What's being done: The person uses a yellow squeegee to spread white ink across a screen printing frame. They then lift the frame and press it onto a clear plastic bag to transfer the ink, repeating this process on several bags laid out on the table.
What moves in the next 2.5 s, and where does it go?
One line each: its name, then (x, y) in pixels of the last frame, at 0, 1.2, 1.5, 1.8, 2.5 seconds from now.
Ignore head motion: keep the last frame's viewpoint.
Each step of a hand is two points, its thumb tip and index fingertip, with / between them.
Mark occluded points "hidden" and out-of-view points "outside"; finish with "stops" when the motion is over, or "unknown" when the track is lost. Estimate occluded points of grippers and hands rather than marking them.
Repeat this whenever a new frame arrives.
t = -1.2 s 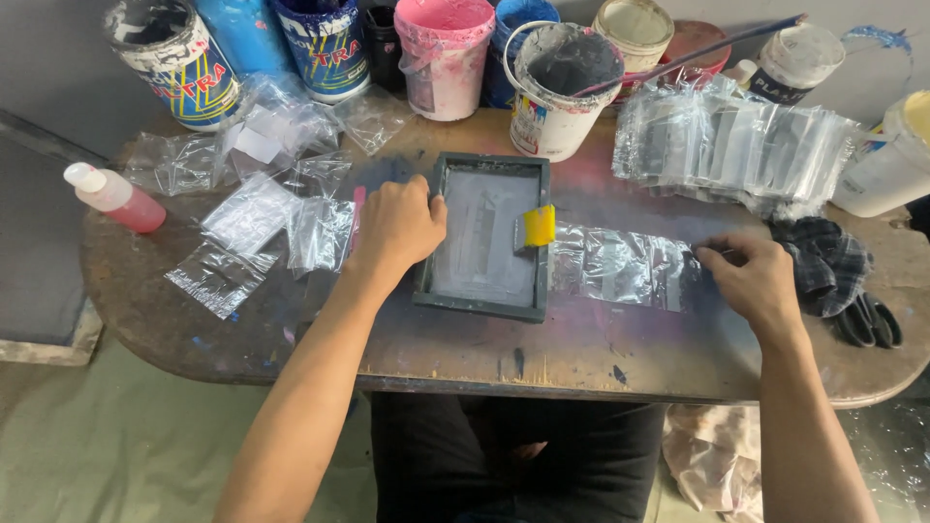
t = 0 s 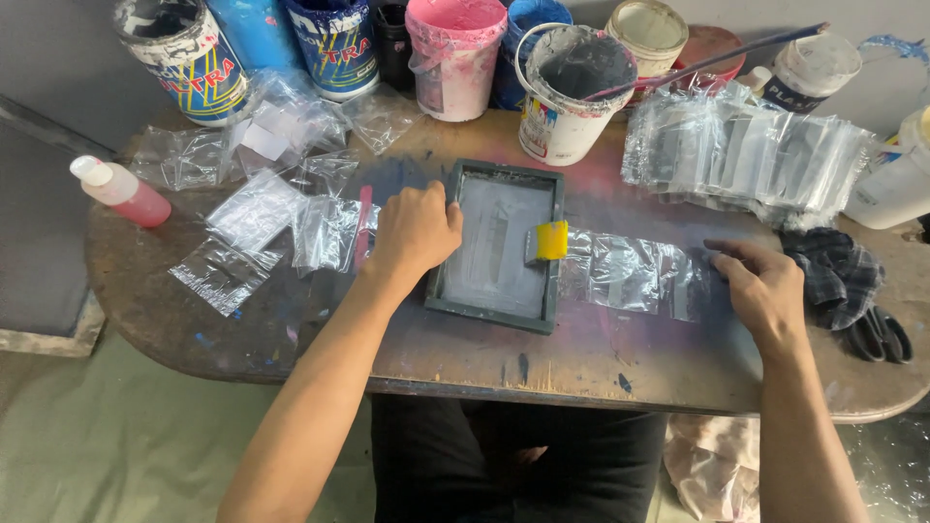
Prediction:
left hand: (450, 205)/(432, 218) (449, 201)/(431, 214) (448, 203)/(430, 215) (447, 204)/(430, 212) (447, 206)/(446, 172)
right hand: (716, 257)/(705, 244) (717, 254)/(705, 245) (722, 251)/(719, 237) (653, 227)/(653, 220) (547, 232)/(557, 251)

